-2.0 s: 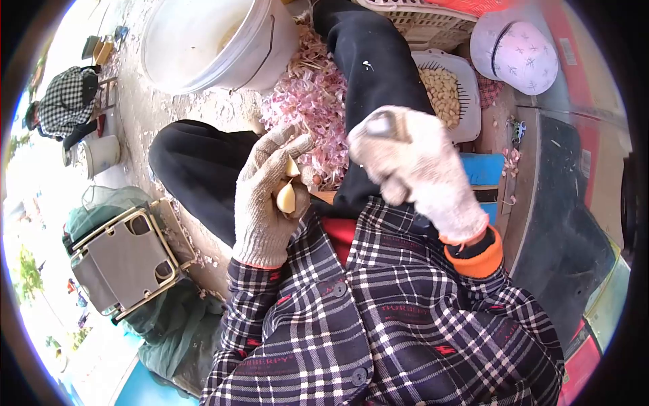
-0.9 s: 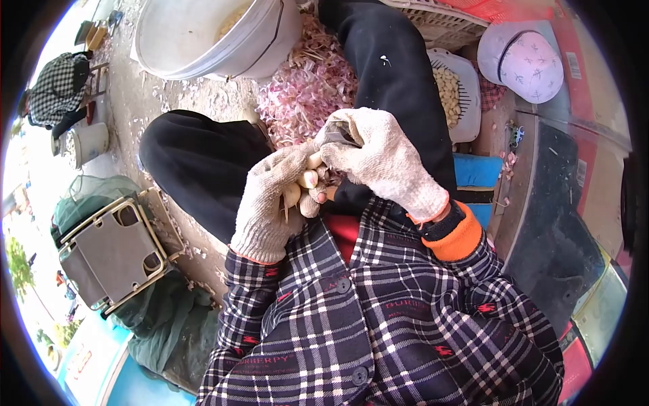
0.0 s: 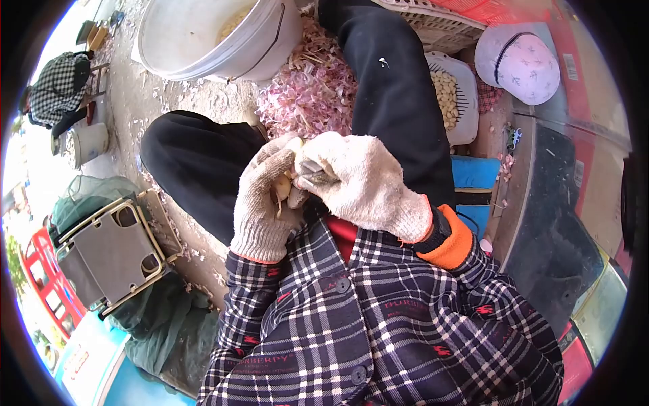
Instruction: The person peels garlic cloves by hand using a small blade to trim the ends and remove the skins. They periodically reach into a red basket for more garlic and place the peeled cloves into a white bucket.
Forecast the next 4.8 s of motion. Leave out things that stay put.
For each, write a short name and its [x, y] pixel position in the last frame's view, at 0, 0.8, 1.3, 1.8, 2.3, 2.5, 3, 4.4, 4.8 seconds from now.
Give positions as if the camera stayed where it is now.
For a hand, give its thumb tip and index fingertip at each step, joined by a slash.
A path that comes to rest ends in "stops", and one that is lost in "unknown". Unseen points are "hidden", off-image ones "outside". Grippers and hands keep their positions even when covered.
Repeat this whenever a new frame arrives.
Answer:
small metal blade: [310, 168] [324, 134] [312, 150] [335, 126] [308, 161] [308, 165] hidden hidden hidden
left hand: [279, 153]/[295, 135] [283, 146]/[291, 144] [279, 149]/[289, 147] [270, 153]/[289, 151] [290, 152]/[296, 157] [291, 155]/[296, 155] [287, 150]/[292, 152] stops
right hand: [305, 177]/[305, 164] [308, 152]/[307, 151] [292, 160]/[297, 151] [327, 137]/[334, 121] [309, 179]/[313, 156] [313, 180]/[316, 164] [312, 184]/[312, 176] [369, 141]/[372, 140] [358, 141]/[364, 142]

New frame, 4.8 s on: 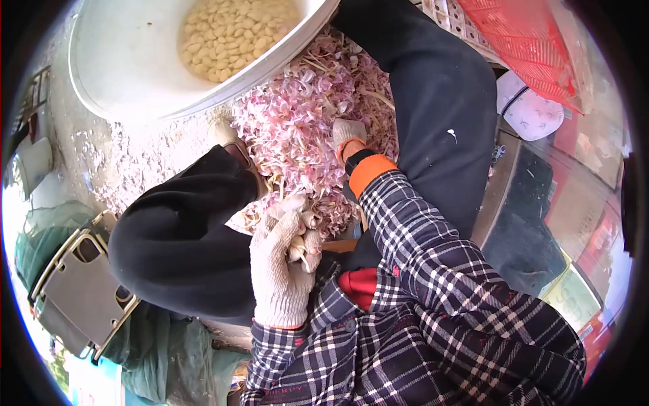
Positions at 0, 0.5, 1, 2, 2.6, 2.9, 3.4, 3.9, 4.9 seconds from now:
small metal blade: hidden [312, 158] [298, 159] [482, 121] [314, 240] [309, 247] [328, 226] [351, 217] [331, 236]
handful of garlic cloves: [297, 248] [279, 254] [276, 255] [296, 250] [286, 253] [300, 258] [299, 256] [304, 250] [327, 240]
left hand: [289, 212]/[299, 202] [272, 222]/[279, 208] [267, 222]/[271, 203] [290, 238]/[293, 198] [280, 233]/[274, 207] [286, 238]/[281, 215] [281, 231]/[305, 214] [323, 250]/[308, 221] [307, 242]/[320, 230]
right hand: [326, 137]/[332, 137] [290, 124]/[282, 132] [294, 186]/[298, 185] [469, 122]/[473, 113] [326, 254]/[336, 243] [333, 254]/[329, 245] [333, 241]/[338, 223] [361, 233]/[343, 230] [338, 262]/[334, 233]

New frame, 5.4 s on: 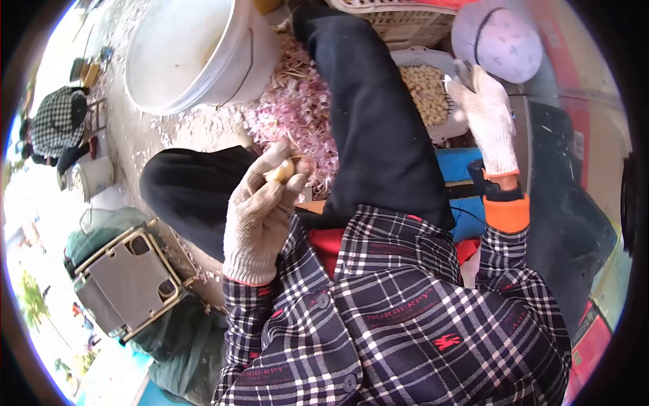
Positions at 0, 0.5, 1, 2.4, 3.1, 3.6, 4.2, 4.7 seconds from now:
small metal blade: [463, 73] [302, 142] [285, 156] [285, 148] [270, 182] [271, 194] [279, 196] [280, 164]
handful of garlic cloves: [282, 171] [273, 180] [269, 174] [241, 187] [261, 184] [268, 205] [245, 192] [250, 183]
left hand: [275, 183]/[283, 148] [258, 180]/[272, 163] [268, 183]/[261, 157] [232, 181]/[239, 162] [265, 188]/[259, 170] [268, 206]/[273, 183] [239, 195]/[252, 168] [242, 188]/[246, 164]
right hand: [453, 81]/[460, 62] [285, 167]/[287, 153] [275, 181]/[282, 169] [287, 179]/[288, 163] [279, 195]/[279, 178] [282, 198]/[283, 189] [276, 195]/[284, 204] [274, 181]/[276, 179]

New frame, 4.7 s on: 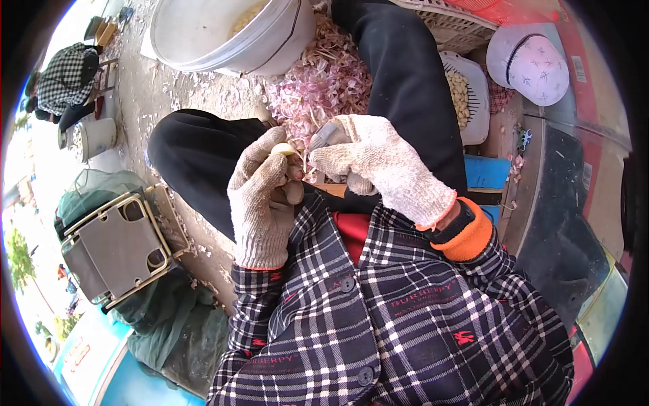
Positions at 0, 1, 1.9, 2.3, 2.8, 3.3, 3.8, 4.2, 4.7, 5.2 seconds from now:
small metal blade: [324, 136] [320, 153] [345, 127] [351, 122] [348, 121] [344, 119] [340, 117] [334, 117] [321, 152] [316, 168]
handful of garlic cloves: [284, 152] [306, 163] [290, 160] [291, 159] [316, 148] [317, 147] [308, 140] [305, 145] [300, 150] [311, 167]
left hand: [276, 156]/[280, 132] [304, 163]/[315, 152] [267, 153]/[287, 139] [272, 151]/[289, 140] [284, 117]/[323, 112] [320, 143]/[314, 112] [326, 155]/[298, 113] [301, 145]/[292, 118] [284, 142]/[303, 135] [295, 154]/[303, 149]
right hand: [317, 153]/[316, 152] [316, 165]/[313, 146] [344, 153]/[349, 140] [339, 146]/[350, 135] [413, 83]/[412, 80] [463, 83]/[457, 82] [317, 137]/[321, 136] [312, 130]/[318, 148] [321, 168]/[327, 145] [321, 185]/[330, 170]

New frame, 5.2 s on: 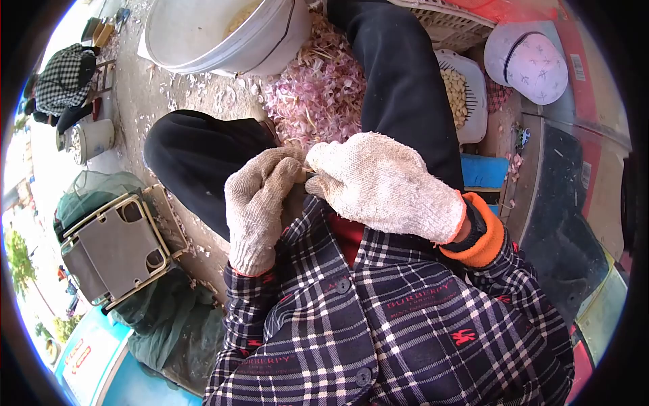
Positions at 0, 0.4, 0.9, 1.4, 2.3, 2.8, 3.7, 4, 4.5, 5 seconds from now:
small metal blade: [308, 171] [316, 187] [313, 163] [331, 161] [316, 172] [318, 163] [316, 161] [317, 170] [320, 172] [324, 161]
handful of garlic cloves: [303, 170] [301, 203] [297, 163] [272, 160] [302, 180] [298, 172] [298, 162] [302, 171] [303, 168] [287, 178]
left hand: [286, 157]/[295, 151] [289, 183]/[307, 184] [285, 161]/[304, 141] [252, 151]/[284, 139] [322, 190]/[314, 159] [292, 173]/[311, 153] [288, 163]/[295, 142] [291, 169]/[297, 151] [289, 162]/[298, 140] [276, 177]/[298, 151]
right hand: [312, 188]/[322, 172] [314, 203]/[320, 200] [308, 170]/[323, 185] [330, 168]/[332, 178] [319, 174]/[328, 172] [318, 165]/[336, 184] [314, 184]/[327, 159] [321, 181]/[326, 169] [320, 174]/[330, 179] [324, 166]/[338, 175]

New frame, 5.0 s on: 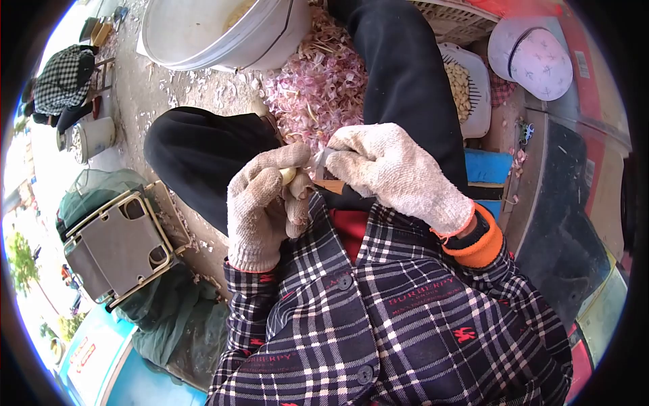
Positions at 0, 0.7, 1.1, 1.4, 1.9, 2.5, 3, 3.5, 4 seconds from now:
small metal blade: [326, 157] [328, 145] [322, 120] [300, 126] [292, 140] [519, 64] [486, 15] [532, 85] hidden
handful of garlic cloves: [287, 176] [281, 159] [291, 155] hidden hidden hidden hidden hidden hidden
left hand: [276, 175]/[299, 147] [261, 167]/[289, 133] [270, 159]/[294, 133] [273, 152]/[295, 137] [278, 145]/[295, 154] [282, 104]/[300, 104] outside outside outside
right hand: [325, 163]/[340, 172] [335, 146]/[340, 132] [307, 148]/[317, 132] [292, 152]/[301, 145] [296, 150]/[303, 136] [507, 64]/[511, 60] [492, 26]/[493, 11] [531, 88]/[531, 65] outside

